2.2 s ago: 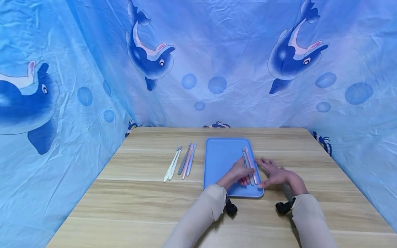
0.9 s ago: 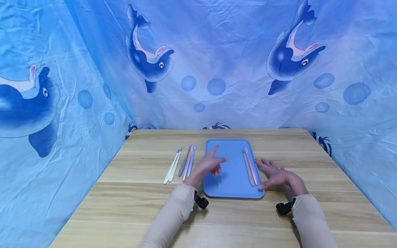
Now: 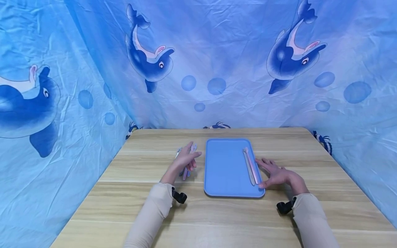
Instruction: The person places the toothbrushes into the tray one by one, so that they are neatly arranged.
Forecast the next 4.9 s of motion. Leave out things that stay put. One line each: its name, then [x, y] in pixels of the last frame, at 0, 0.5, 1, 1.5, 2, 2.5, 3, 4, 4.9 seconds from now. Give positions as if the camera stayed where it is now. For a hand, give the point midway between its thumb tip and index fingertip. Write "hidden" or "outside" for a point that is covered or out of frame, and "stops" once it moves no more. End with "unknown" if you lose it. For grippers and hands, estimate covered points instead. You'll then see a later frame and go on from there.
white toothbrush: [171, 168] [171, 168] [171, 168] [171, 168] [171, 168] [172, 167] [167, 166] [165, 166] [165, 161]
left hand: [193, 148] [177, 147] [169, 151] [165, 159] [166, 162] [166, 162] [162, 163] [162, 163] [162, 158]

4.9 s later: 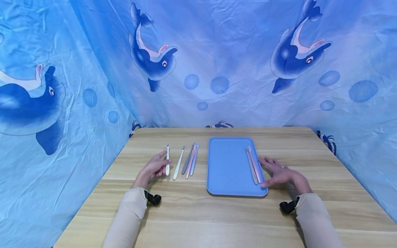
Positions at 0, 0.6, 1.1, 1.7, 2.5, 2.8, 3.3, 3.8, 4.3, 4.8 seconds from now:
white toothbrush: [168, 160] [175, 156] [185, 156] [201, 157] [221, 163] [225, 162] [234, 164] [240, 164] [245, 165] [247, 165]
left hand: [165, 157] [172, 153] [182, 152] [199, 153] [220, 159] [225, 159] [234, 160] [240, 161] [244, 161] [246, 161]

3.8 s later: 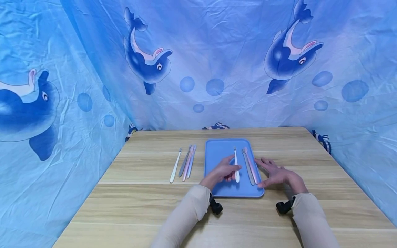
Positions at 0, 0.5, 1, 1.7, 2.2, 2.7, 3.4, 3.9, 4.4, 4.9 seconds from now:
left hand: [236, 162] [241, 162] [243, 162] [244, 163] [243, 162] [244, 162] [241, 160] [236, 154] [222, 150] [211, 149]

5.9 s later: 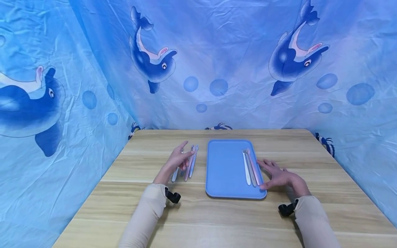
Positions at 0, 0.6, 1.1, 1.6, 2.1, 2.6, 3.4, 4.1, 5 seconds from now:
white toothbrush: [176, 172] [176, 172] [176, 172] [176, 172] [176, 172] [176, 172] [175, 164] [173, 163] [175, 156]
left hand: [186, 147] [173, 148] [170, 153] [172, 158] [173, 160] [174, 163] [175, 164] [173, 162] [173, 154]

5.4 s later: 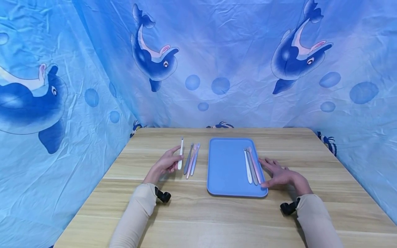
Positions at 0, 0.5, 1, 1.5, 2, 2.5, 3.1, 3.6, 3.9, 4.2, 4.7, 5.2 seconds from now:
white toothbrush: [181, 154] [185, 153] [189, 155] [190, 155] [191, 155] [192, 155] [197, 156] [198, 155] [199, 155] [202, 154] [208, 153] [217, 152]
left hand: [178, 152] [182, 151] [187, 152] [188, 152] [189, 152] [190, 153] [195, 153] [196, 153] [197, 152] [201, 152] [207, 151] [216, 150]

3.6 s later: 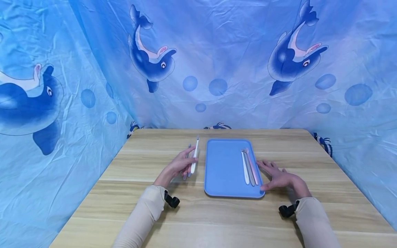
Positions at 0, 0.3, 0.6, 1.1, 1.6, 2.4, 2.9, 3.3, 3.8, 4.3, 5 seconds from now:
white toothbrush: [195, 156] [197, 156] [200, 155] [206, 154] [215, 153] [228, 154] [234, 157] [237, 160] [240, 162] [242, 164] [242, 165]
left hand: [193, 154] [195, 153] [199, 153] [205, 152] [214, 151] [227, 152] [233, 155] [236, 158] [240, 159] [240, 162] [242, 164]

